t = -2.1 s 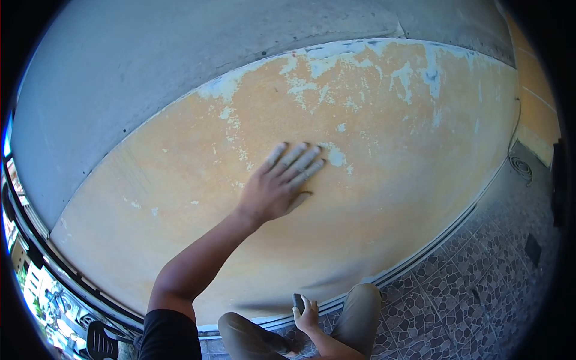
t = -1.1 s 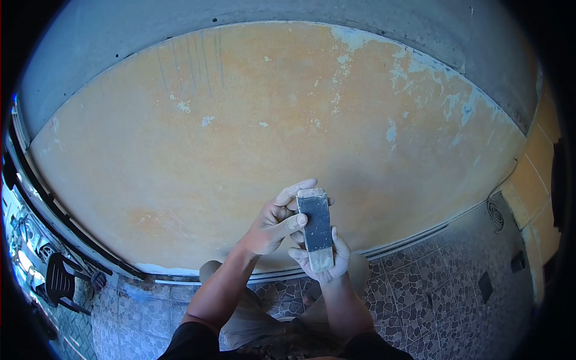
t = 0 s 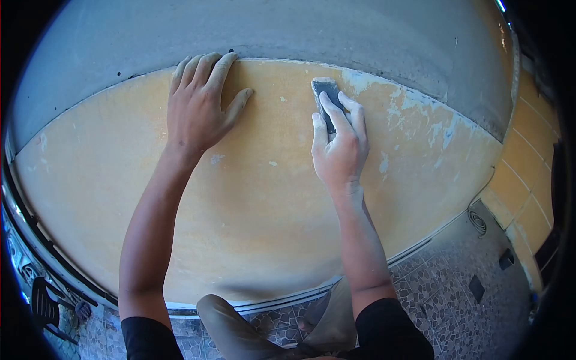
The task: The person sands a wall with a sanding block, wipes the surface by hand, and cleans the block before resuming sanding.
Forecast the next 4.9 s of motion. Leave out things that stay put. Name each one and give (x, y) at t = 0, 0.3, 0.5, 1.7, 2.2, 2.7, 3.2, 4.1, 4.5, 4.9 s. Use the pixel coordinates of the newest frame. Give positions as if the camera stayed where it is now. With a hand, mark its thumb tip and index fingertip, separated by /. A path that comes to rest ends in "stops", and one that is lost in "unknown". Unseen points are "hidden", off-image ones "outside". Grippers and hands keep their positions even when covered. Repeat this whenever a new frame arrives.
sanding block wrapped in dark sandpaper: (330, 110) (328, 106) (329, 99) (332, 105) (343, 84) (331, 107) (356, 87) (309, 133) (313, 116) (340, 96)
left hand: (244, 85)/(233, 53) (246, 78)/(230, 57) (248, 78)/(231, 58) (244, 77)/(229, 60) (245, 75)/(230, 59) (246, 75)/(230, 61) (246, 75)/(230, 61) (299, 120)/(294, 77) (320, 117)/(305, 88) (249, 69)/(238, 42)
right hand: (318, 112)/(322, 92) (316, 106)/(320, 88) (318, 105)/(323, 87) (321, 108)/(327, 88) (329, 96)/(336, 76) (318, 109)/(324, 89) (334, 93)/(344, 79) (331, 130)/(312, 111) (298, 129)/(320, 100) (327, 100)/(341, 87)

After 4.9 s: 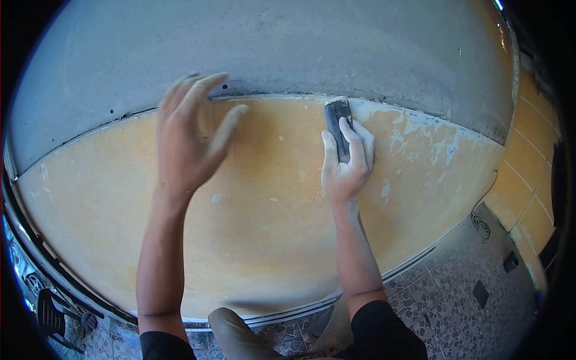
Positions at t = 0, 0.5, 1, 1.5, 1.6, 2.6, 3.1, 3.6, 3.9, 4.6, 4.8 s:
sanding block wrapped in dark sandpaper: (340, 130) (336, 108) (373, 105) (320, 125) (364, 111) (287, 187) (323, 188) (324, 152) (315, 143) (315, 125) (315, 137)
left hand: (243, 114)/(229, 82) (205, 114)/(192, 102) (204, 112)/(191, 103) (204, 112)/(192, 103) (203, 112)/(191, 104) (208, 110)/(192, 103) (208, 115)/(191, 105) stops
right hand: (327, 135)/(342, 121) (328, 107)/(339, 99) (350, 102)/(372, 92) (322, 124)/(341, 102) (346, 115)/(367, 97) (290, 188)/(294, 165) (342, 171)/(310, 166) (313, 155)/(329, 135) (303, 147)/(317, 125) (305, 127)/(317, 107) (305, 135)/(317, 114)

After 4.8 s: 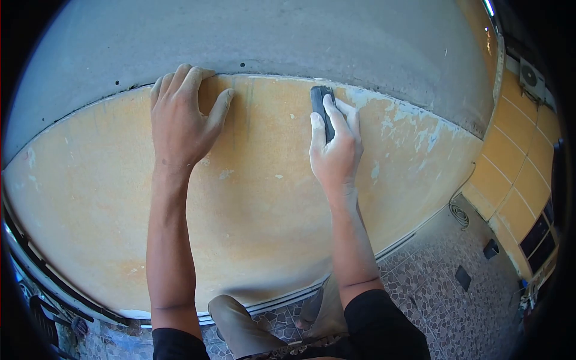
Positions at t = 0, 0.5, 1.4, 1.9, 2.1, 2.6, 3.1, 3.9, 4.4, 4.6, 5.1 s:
sanding block wrapped in dark sandpaper: (324, 116) (301, 102) (366, 99) (317, 146) (297, 202) (330, 214) (321, 126) (324, 113) (337, 107) (331, 166) (326, 123)
left hand: (223, 91)/(208, 79) (225, 89)/(211, 78) (227, 86)/(210, 79) (225, 87)/(209, 78) (233, 119)/(223, 92) (329, 206)/(319, 169) (317, 137)/(334, 115) (330, 131)/(350, 108) (344, 128)/(354, 106) (340, 173)/(353, 153) (331, 146)/(346, 124)
right hand: (316, 113)/(326, 96) (310, 101)/(326, 84) (344, 103)/(356, 85) (316, 157)/(325, 142) (296, 207)/(294, 191) (336, 200)/(317, 200) (364, 101)/(376, 91) (382, 97)/(372, 89) (384, 98)/(377, 86) (389, 102)/(382, 85) (399, 105)/(384, 84)

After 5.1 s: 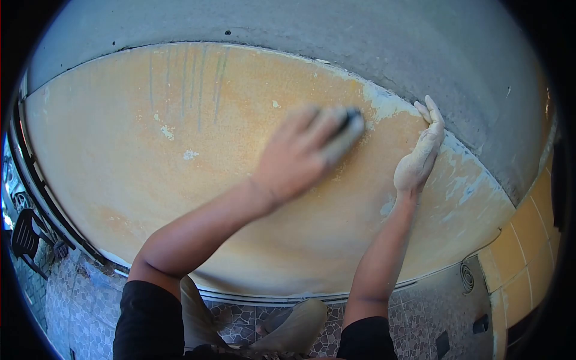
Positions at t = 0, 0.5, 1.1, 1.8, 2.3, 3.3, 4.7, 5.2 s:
sanding block wrapped in dark sandpaper: (329, 126) (254, 49) (300, 179) (253, 97) (272, 151) (247, 67) (287, 120) (272, 74)
left hand: (330, 158)/(357, 134) (289, 105)/(306, 72) (306, 185)/(337, 171) (258, 105)/(269, 73) (264, 153)/(294, 129) (265, 102)/(283, 68) (283, 137)/(312, 113) (289, 110)/(309, 77)
right hand: (439, 130)/(426, 98) (430, 125)/(424, 99) (429, 122)/(425, 99) (428, 121)/(420, 101) (428, 119)/(418, 100) (416, 112)/(408, 100) (419, 115)/(409, 100) (428, 121)/(409, 103)

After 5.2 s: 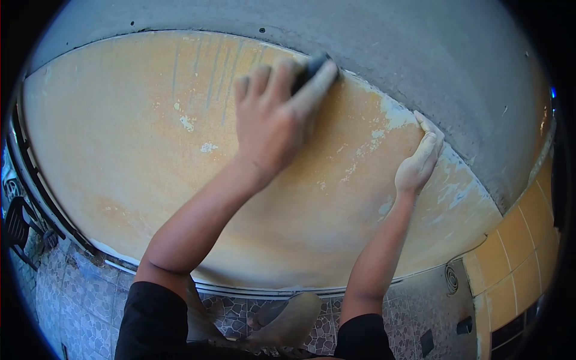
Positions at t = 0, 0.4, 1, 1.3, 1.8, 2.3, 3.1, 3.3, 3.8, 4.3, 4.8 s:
sanding block wrapped in dark sandpaper: (302, 77) (241, 53) (297, 131) (275, 109) (271, 82) (317, 70) (327, 152) (329, 177) (406, 187) (434, 153) (411, 127)
left hand: (314, 113)/(338, 86) (267, 87)/(277, 56) (288, 138)/(321, 116) (270, 116)/(291, 88) (280, 111)/(308, 84) (314, 101)/(341, 73) (330, 165)/(345, 138) (323, 177)/(332, 148) (260, 115)/(280, 57) (207, 52)/(209, 25) (214, 50)/(206, 28)
right hand: (432, 135)/(416, 115) (431, 135)/(415, 115) (433, 134)/(417, 115) (433, 134)/(417, 115) (432, 134)/(417, 116) (429, 136)/(415, 117) (391, 151)/(411, 129) (334, 190)/(349, 157) (408, 188)/(431, 170) (422, 140)/(437, 136) (407, 126)/(426, 116)

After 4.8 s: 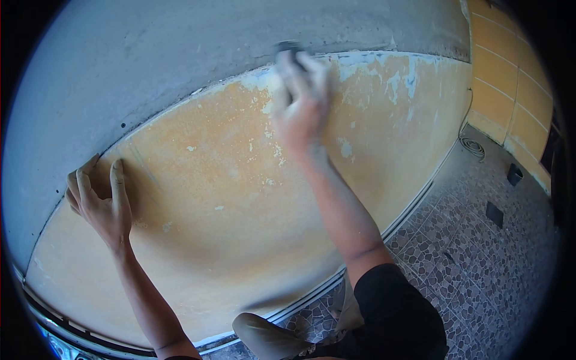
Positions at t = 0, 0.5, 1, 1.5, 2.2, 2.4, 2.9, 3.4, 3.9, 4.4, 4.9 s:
sanding block wrapped in dark sandpaper: (291, 74) (243, 85) (320, 64) (376, 69) (363, 57) (370, 56) (375, 58) (331, 78) (373, 69) (319, 120) (262, 195)
right hand: (288, 76)/(294, 53) (247, 93)/(246, 69) (301, 74)/(300, 52) (350, 66)/(356, 50) (361, 57)/(365, 43) (357, 59)/(360, 43) (364, 59)/(367, 45) (343, 72)/(347, 59) (349, 70)/(353, 57) (321, 130)/(322, 117) (267, 194)/(259, 187)

